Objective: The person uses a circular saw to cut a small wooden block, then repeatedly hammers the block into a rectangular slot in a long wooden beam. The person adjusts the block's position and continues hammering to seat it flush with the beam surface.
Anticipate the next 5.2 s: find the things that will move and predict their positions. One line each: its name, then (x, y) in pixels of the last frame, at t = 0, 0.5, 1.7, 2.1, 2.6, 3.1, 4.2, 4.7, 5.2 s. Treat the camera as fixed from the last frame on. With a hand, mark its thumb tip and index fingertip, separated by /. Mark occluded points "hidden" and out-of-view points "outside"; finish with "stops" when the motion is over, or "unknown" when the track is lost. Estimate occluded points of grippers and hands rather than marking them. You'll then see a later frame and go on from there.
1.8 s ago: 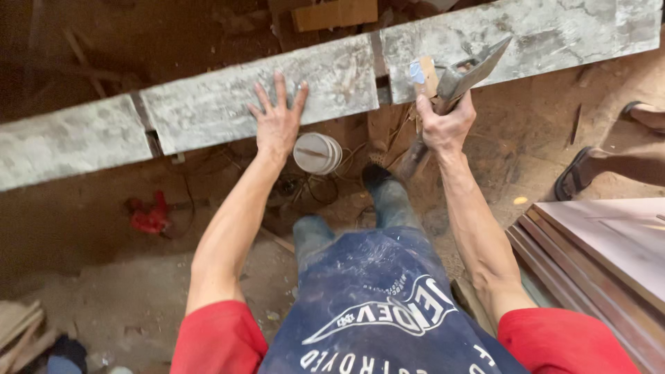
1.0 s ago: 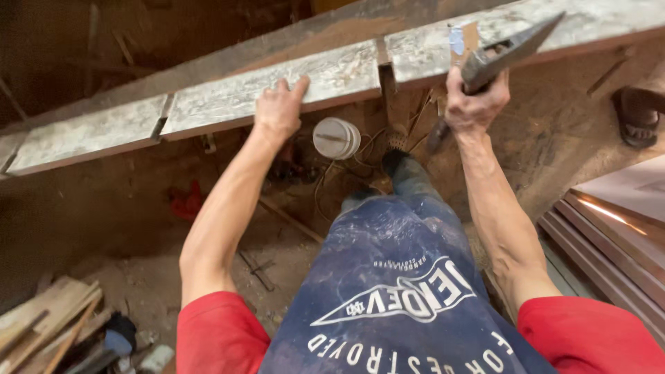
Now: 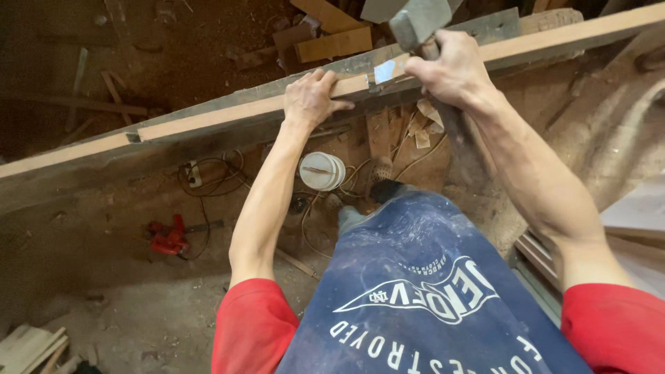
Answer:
long whitewashed wooden beam: (279, 107) (278, 101) (286, 95) (283, 95) (285, 94) (283, 101) (279, 100) (278, 98) (278, 94)
axe with wooden handle: (439, 68) (401, 62) (433, 101) (414, 79) (399, 73) (404, 75) (387, 72) (388, 76) (383, 70)
small wooden block: (391, 71) (361, 68) (371, 63) (372, 64) (367, 66) (371, 70) (360, 70) stops
left hand: (351, 106)/(332, 79) (367, 95)/(356, 48) (367, 77)/(363, 52) (364, 78)/(364, 53) (367, 75)/(365, 54) (366, 77)/(364, 56) (361, 79)/(356, 59) (358, 75)/(359, 40) (359, 75)/(356, 34)
right hand: (410, 61)/(422, 61) (370, 60)/(389, 44) (415, 98)/(432, 67) (403, 84)/(413, 57) (400, 90)/(411, 67) (395, 89)/(407, 58) (380, 88)/(392, 64) (382, 87)/(389, 52) (378, 85)/(387, 58)

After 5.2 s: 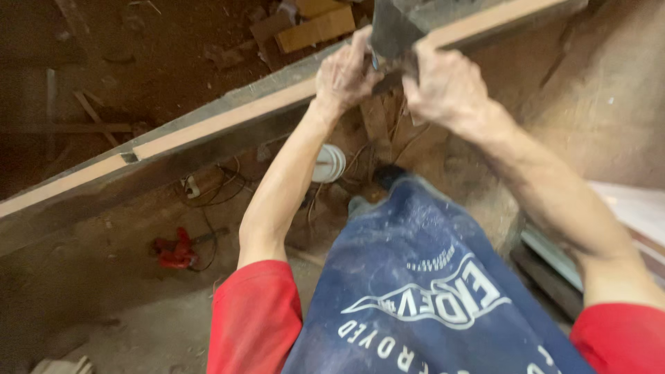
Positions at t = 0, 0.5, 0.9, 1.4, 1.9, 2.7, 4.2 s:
axe with wooden handle: (412, 57) (426, 58) (411, 63) (437, 56) (446, 55) (436, 58) (425, 57)
small wooden block: (376, 58) (384, 54) (374, 56) (374, 65) (374, 60) (372, 87) (372, 87)
left hand: (377, 66)/(372, 23) (379, 73)/(375, 26) (371, 74)/(366, 23) (360, 78)/(363, 22) stops
right hand: (408, 74)/(415, 44) (415, 67)/(430, 38) (404, 78)/(415, 55) (428, 65)/(444, 44) (425, 71)/(440, 66) (421, 80)/(434, 71) (413, 73)/(429, 53)

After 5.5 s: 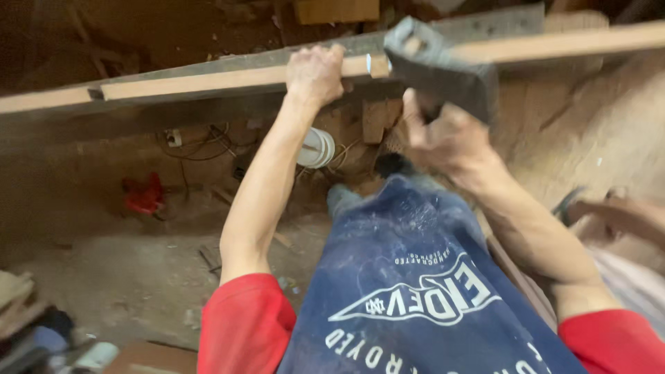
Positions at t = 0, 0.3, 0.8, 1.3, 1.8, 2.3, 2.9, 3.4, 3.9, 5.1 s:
long whitewashed wooden beam: (274, 80) (268, 83) (217, 113) (193, 99) (197, 85) (183, 79) (191, 78) (196, 74) (198, 81) (220, 93)
axe with wooden handle: (436, 93) (420, 73) (447, 75) (394, 99) (395, 113) (377, 97) (310, 81) (317, 75) (311, 100) (324, 113)
left hand: (336, 83)/(331, 61) (325, 79)/(332, 71) (283, 111)/(286, 103) (255, 115)/(261, 91) (256, 102)/(260, 80) (269, 130)/(252, 68) (260, 96)/(262, 57) (263, 102)/(267, 56) (263, 93)/(263, 56) (278, 109)/(282, 60)
right hand: (409, 97)/(422, 84) (409, 94)/(411, 69) (422, 93)/(431, 87) (369, 109)/(386, 94) (365, 114)/(380, 105) (353, 100)/(365, 114) (304, 84)/(314, 72) (307, 90)/(318, 82) (306, 124)/(324, 110) (316, 122)/(332, 105)

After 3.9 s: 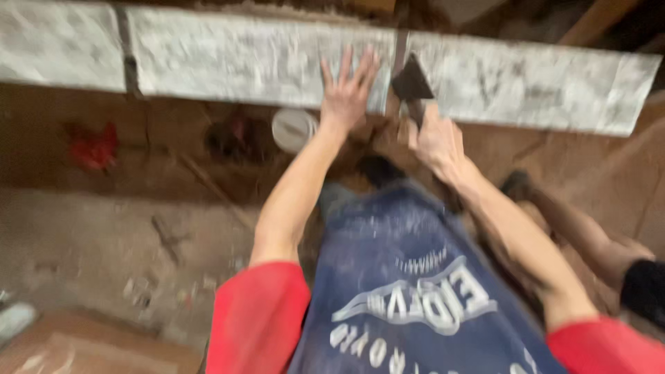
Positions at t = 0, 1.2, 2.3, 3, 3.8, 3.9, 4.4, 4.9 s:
long whitewashed wooden beam: (297, 62) (311, 78) (347, 60) (362, 59) (323, 46) (322, 46) stops
axe with wooden handle: (418, 102) (424, 116) (529, 130) (537, 77) (535, 55) (433, 67) (479, 71) (423, 60)
left hand: (353, 85)/(381, 51) (360, 103)/(389, 57) (358, 89)/(386, 63) (362, 65)/(383, 49) (399, 61)/(373, 40) (402, 61)/(373, 43) (397, 67)/(370, 43) (402, 62)/(369, 39)
right hand: (409, 124)/(426, 113) (416, 123)/(433, 110) (505, 131)/(527, 119) (511, 74)/(548, 54) (437, 64)/(455, 49) (422, 73)/(439, 57) (427, 73)/(444, 57) (416, 70)/(430, 48)

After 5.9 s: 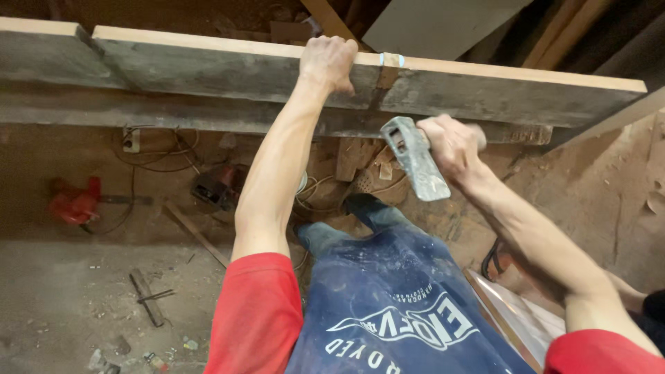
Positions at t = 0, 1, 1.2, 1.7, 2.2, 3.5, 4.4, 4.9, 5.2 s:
long whitewashed wooden beam: (286, 71) (281, 71) (280, 82) (280, 90) (279, 103) (285, 101) (317, 98) stops
axe with wooden handle: (428, 151) (403, 99) (410, 133) (407, 137) (476, 132) (389, 120) (267, 104) (296, 75) (296, 75)
left hand: (349, 91)/(343, 56) (348, 84)/(339, 52) (352, 93)/(339, 58) (353, 96)/(342, 61) (339, 99)/(349, 83) (326, 113)/(354, 82) (264, 225)/(257, 223) (243, 347)/(263, 347) outside
right hand: (411, 128)/(419, 118) (416, 100)/(417, 91) (412, 117)/(421, 124) (413, 128)/(427, 123) (477, 96)/(484, 98) (403, 130)/(411, 112) (253, 160)/(237, 140) (258, 276)/(262, 269) (228, 324)/(231, 319)

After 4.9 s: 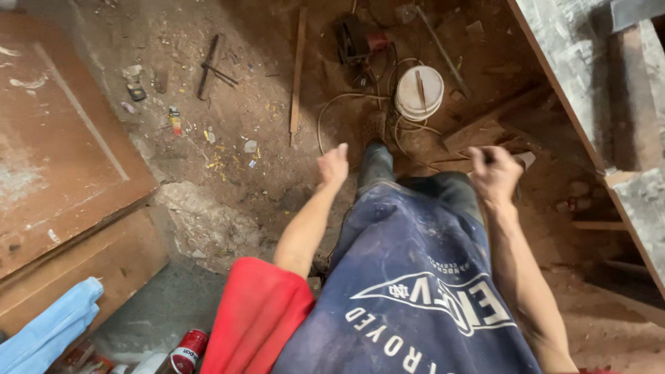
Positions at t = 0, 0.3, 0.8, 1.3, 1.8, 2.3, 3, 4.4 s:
thin wooden strip: (298, 73) (298, 73) (298, 73) (303, 63) (303, 62) (351, 69) (441, 98) (208, 29)
white lidded bucket: (419, 93) (419, 93) (419, 93) (419, 93) (419, 93) (419, 93) (426, 142) outside
left hand: (344, 141)/(343, 157) (271, 144)/(277, 158) (271, 92)/(258, 83) (259, 112)/(252, 107) (265, 88)/(261, 89) (354, 84)/(349, 84) (410, 108)/(409, 97) (231, 27)/(224, 27)
right hand: (474, 148)/(481, 149) (367, 119)/(367, 118) (347, 115)/(349, 115) (284, 83)/(294, 75) (292, 68)/(297, 62) (385, 108)/(390, 108) (419, 121)/(423, 123) outside

